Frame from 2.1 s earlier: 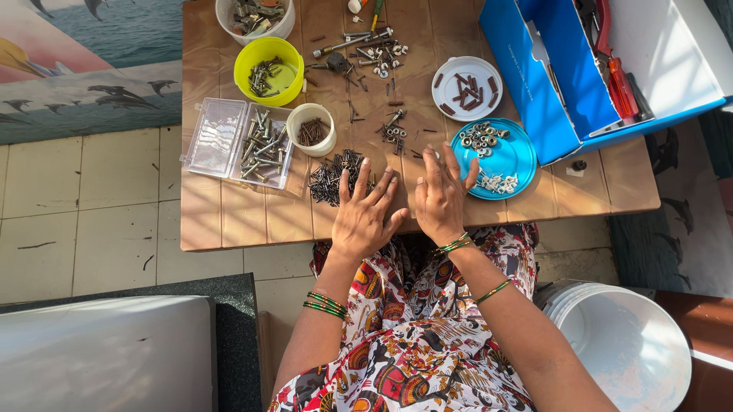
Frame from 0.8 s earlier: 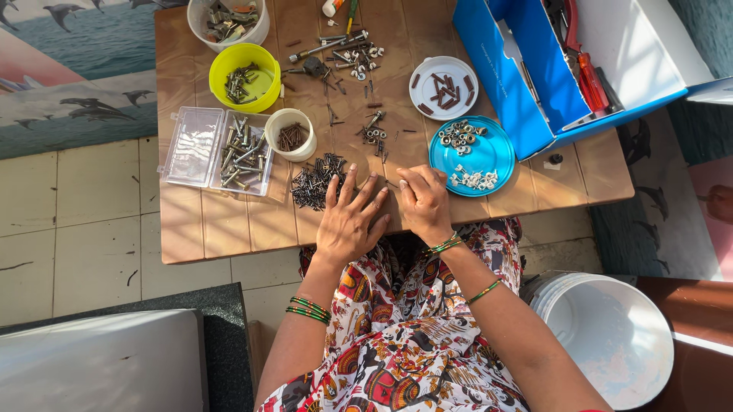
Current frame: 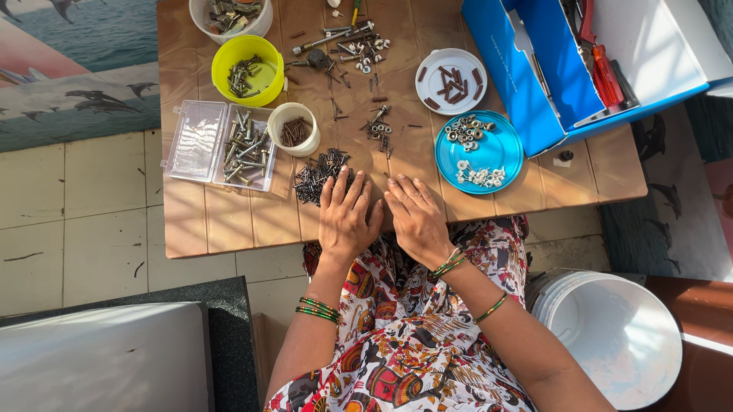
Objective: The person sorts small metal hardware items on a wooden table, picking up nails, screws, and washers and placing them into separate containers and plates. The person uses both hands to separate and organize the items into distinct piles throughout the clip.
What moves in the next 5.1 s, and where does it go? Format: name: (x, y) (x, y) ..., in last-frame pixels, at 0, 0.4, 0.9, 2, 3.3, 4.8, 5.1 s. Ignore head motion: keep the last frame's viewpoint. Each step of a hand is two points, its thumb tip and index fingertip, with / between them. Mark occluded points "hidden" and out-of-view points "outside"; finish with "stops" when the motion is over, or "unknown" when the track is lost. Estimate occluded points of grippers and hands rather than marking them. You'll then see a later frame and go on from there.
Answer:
left hand: (379, 202)/(367, 183) (365, 199)/(358, 170) (368, 196)/(362, 176) (369, 198)/(361, 179) (369, 197)/(361, 181) (409, 211)/(381, 176) (403, 200)/(378, 161)
right hand: (395, 208)/(388, 191) (378, 192)/(367, 178) (385, 156)/(385, 139) (387, 189)/(389, 176) (390, 193)/(394, 196) (416, 180)/(416, 170) (409, 171)/(408, 160)

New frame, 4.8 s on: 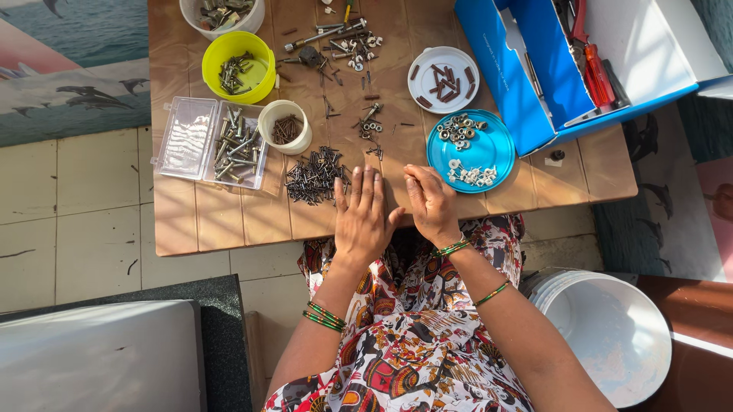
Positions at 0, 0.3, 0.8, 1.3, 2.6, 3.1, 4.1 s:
left hand: (402, 209)/(375, 174) (396, 197)/(372, 159) (387, 190)/(368, 164) (388, 189)/(368, 164) (384, 189)/(367, 166) (383, 189)/(366, 167) (385, 192)/(370, 161)
right hand: (410, 178)/(409, 167) (403, 168)/(401, 157) (404, 168)/(403, 159) (398, 178)/(389, 161) (398, 177)/(389, 159) (392, 177)/(387, 148) (391, 181)/(383, 155)

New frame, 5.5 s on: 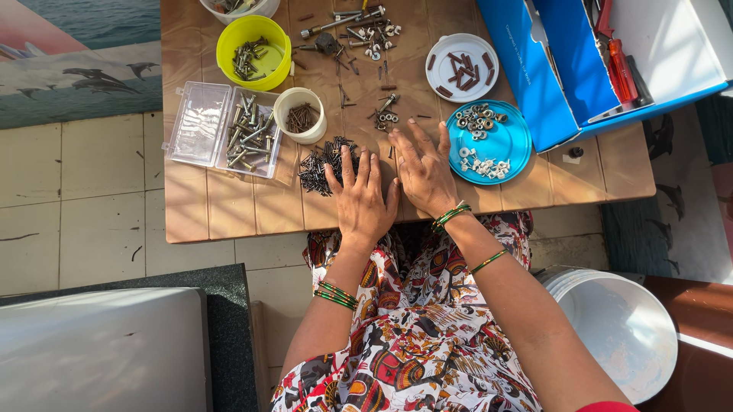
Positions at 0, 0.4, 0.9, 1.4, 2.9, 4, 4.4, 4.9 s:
bunch of metal nuts and screws: (386, 116) (386, 116) (386, 116) (389, 135) hidden (404, 151) stops
right hand: (404, 159)/(397, 130) (404, 162)/(397, 136) (409, 152)/(396, 133) (396, 149)/(384, 141) (373, 141)/(366, 134) (416, 169)/(407, 164) (393, 177)/(395, 171) (442, 162)/(443, 160)

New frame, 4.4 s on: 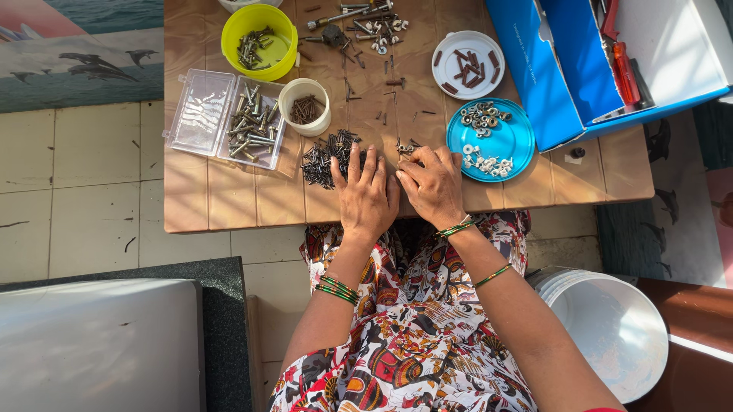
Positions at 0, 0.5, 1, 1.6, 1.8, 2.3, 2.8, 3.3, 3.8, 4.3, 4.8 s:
right hand: (398, 174)/(399, 168) (447, 160)/(448, 158) (474, 157)/(462, 152) (493, 152)/(480, 143) (493, 149)/(477, 137) (496, 141)/(483, 128) (422, 171)/(415, 163) (410, 175)/(403, 166) (408, 163)/(404, 158) (413, 162)/(406, 158) (411, 150)/(408, 148)

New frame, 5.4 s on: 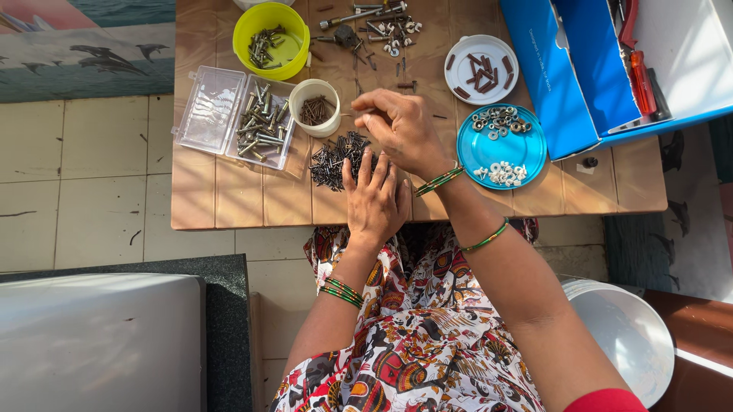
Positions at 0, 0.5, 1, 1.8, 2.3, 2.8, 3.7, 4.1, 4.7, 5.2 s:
small silver washer: hidden (415, 158) (414, 163) (512, 170) hidden hidden hidden hidden hidden hidden
small steel nut: hidden hidden (438, 157) (438, 157) (438, 157) (461, 148) (507, 129) hidden hidden hidden
small steel nut: hidden hidden (431, 155) (431, 155) (431, 155) (431, 155) (431, 155) (431, 155) (432, 166) (433, 175)
right hand: (373, 119)/(365, 110) (435, 161)/(429, 153) (422, 180)/(414, 169) (505, 168)/(507, 161) (487, 159)/(485, 151) (435, 183)/(435, 169) (514, 127)/(511, 123) (447, 187)/(443, 178) (429, 173)/(430, 162) (431, 180)/(433, 169)

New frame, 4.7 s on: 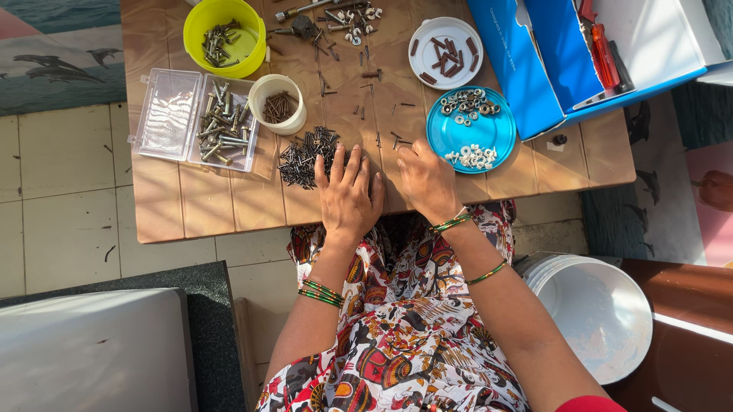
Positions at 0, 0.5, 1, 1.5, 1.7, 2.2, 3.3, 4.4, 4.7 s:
small steel nut: (402, 155) (404, 164) (403, 175) (423, 157) (457, 119) hidden hidden hidden hidden
right hand: (399, 162)/(399, 151) (402, 169)/(403, 158) (403, 173)/(409, 172) (425, 157)/(423, 149) (454, 127)/(457, 112) (395, 170)/(392, 155) (385, 183)/(374, 164) (390, 162)/(383, 139) (384, 171)/(372, 144)

